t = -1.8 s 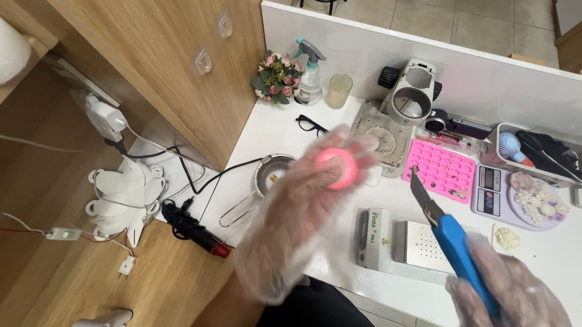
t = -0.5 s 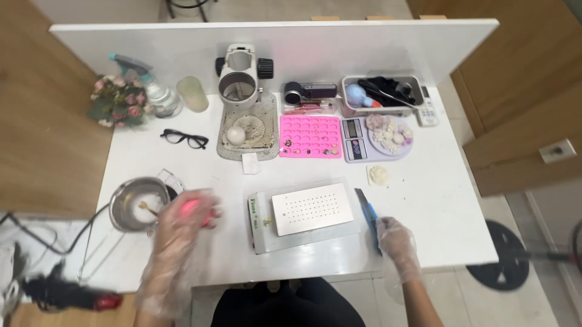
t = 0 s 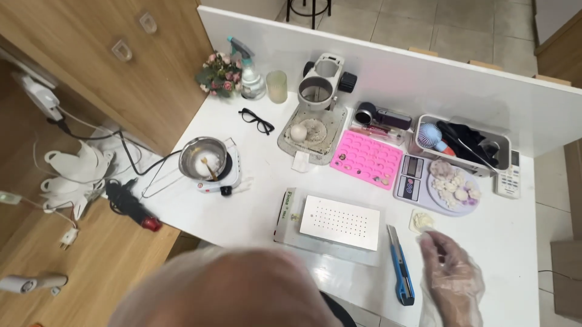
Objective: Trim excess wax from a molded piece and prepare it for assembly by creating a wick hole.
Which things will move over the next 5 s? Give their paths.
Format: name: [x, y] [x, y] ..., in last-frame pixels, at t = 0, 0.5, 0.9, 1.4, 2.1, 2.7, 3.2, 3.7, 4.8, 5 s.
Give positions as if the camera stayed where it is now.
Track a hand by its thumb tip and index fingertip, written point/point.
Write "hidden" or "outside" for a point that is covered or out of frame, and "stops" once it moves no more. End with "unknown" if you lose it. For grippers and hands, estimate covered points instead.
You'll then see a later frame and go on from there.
small round pink silicone mold: [251, 179] [276, 173] [300, 167] [305, 179] [312, 186] [296, 175] [294, 177] [296, 179] [318, 188] [324, 185]
flat white wax flower: hidden hidden [304, 170] [310, 183] [315, 189] [304, 183] [296, 178] [299, 181] [309, 193] [313, 192]
right hand: [426, 243]/[433, 238] [391, 236]/[397, 229] [313, 188]/[327, 173] [327, 183]/[314, 184] [331, 183]/[324, 186] [294, 187]/[300, 182] [306, 191]/[303, 182] [309, 188]/[303, 177] [316, 191]/[324, 189] [330, 193]/[337, 186]

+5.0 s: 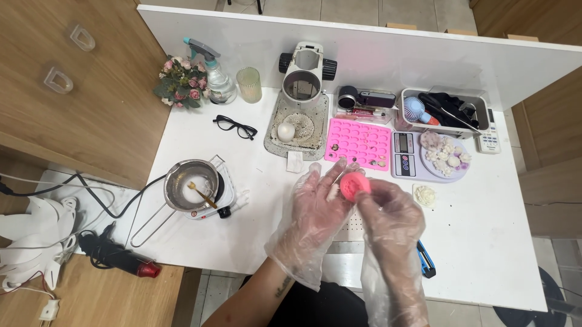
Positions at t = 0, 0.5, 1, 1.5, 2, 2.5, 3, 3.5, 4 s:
small round pink silicone mold: [355, 186] [440, 193] [441, 212] [442, 226] stops
flat white wax flower: [333, 192] [339, 192] [349, 200] [362, 212] [356, 220] [364, 220] [364, 220] hidden hidden
round translucent silicone mold: [286, 132] [286, 132] [286, 132] [286, 132] [286, 132] [289, 133] [308, 165] [311, 201] [311, 204]
rounded white wax piece: [286, 131] [286, 131] [286, 131] [286, 131] [286, 131] [289, 132] [308, 164] [310, 198] [310, 203]
left hand: [316, 166]/[345, 162] [327, 167]/[359, 160] [353, 178]/[372, 162] [339, 182]/[370, 177] [248, 201]/[267, 192] [295, 146]/[278, 120] [320, 174]/[305, 147] [308, 201]/[306, 182] [291, 192]/[303, 181]
right hand: [362, 193]/[366, 184] [451, 198]/[453, 192] [439, 208]/[456, 201] [359, 222]/[367, 198] [351, 232]/[363, 203] [429, 266]/[450, 249] [412, 238]/[419, 223] [323, 197]/[317, 181] [328, 194]/[318, 182]

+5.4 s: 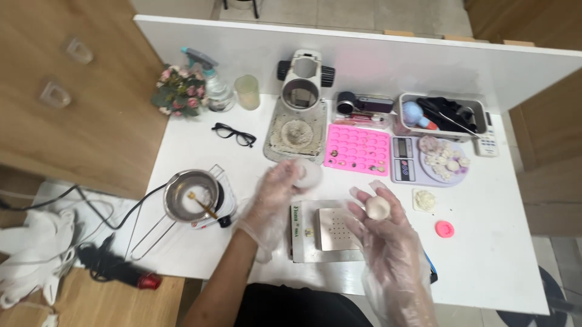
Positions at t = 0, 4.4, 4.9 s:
round translucent silicone mold: [306, 174] [289, 122] [289, 122]
left hand: [300, 168]/[305, 164] [242, 292]/[246, 294] outside
right hand: [371, 224]/[376, 187] [318, 226]/[319, 218] [210, 295]/[232, 282]

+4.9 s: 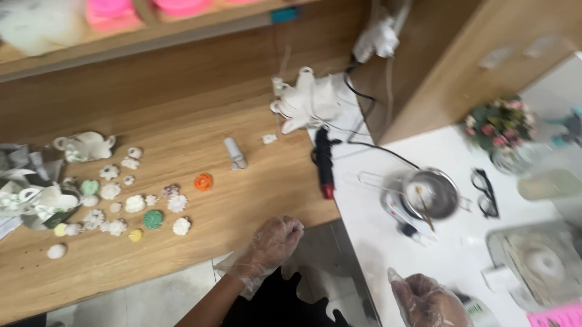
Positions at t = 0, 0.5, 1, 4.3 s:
left hand: [300, 231]/[299, 232] [236, 231]/[236, 231] [217, 266]/[211, 266] [266, 188]/[267, 189]
right hand: [393, 282]/[404, 295] [314, 257]/[329, 268] [311, 242]/[324, 237] [342, 305]/[356, 312]

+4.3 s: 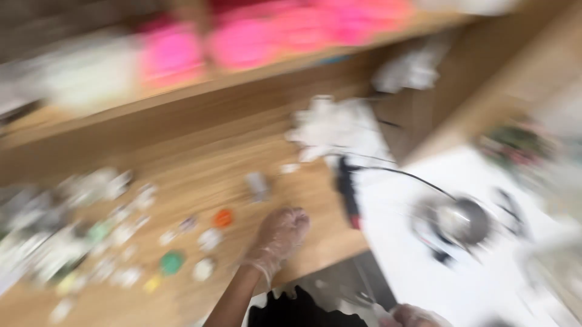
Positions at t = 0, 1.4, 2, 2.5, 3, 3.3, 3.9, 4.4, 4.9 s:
left hand: [305, 217]/[304, 217] [506, 271]/[494, 259] outside outside outside outside outside outside outside
right hand: [390, 323]/outside outside outside unknown

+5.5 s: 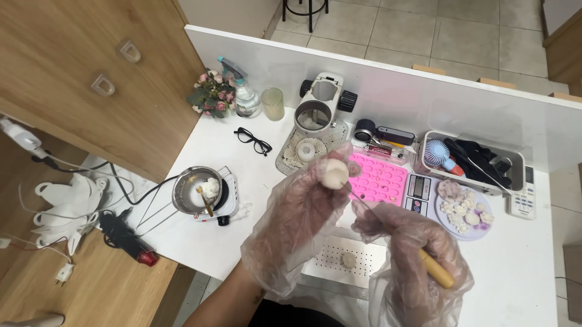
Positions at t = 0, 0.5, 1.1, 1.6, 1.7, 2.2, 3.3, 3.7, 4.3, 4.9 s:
rounded white wax piece: [334, 174] [342, 182] [368, 212] [379, 218] [380, 220] [380, 223] [381, 224] [380, 222] [351, 207] [371, 238]
wooden-handled awl: [414, 249] [417, 257] [435, 232] [510, 217] [507, 219] [482, 231] hidden hidden [383, 235] hidden
left hand: [317, 163]/[344, 152] [321, 169]/[355, 153] [398, 240]/[389, 190] [405, 254]/[407, 238] [404, 256]/[409, 237] [401, 257]/[405, 235] [408, 235]/[399, 203] [414, 238]/[403, 201] [376, 216]/[387, 209] [406, 254]/[393, 256]
right hand: [404, 230]/[387, 218] [408, 238]/[392, 223] [471, 224]/[443, 236] [518, 208]/[477, 216] [511, 204]/[474, 213] [472, 208]/[444, 223] [403, 216]/[388, 207] [408, 215]/[392, 204] [390, 248]/[389, 229] [390, 269]/[384, 252]

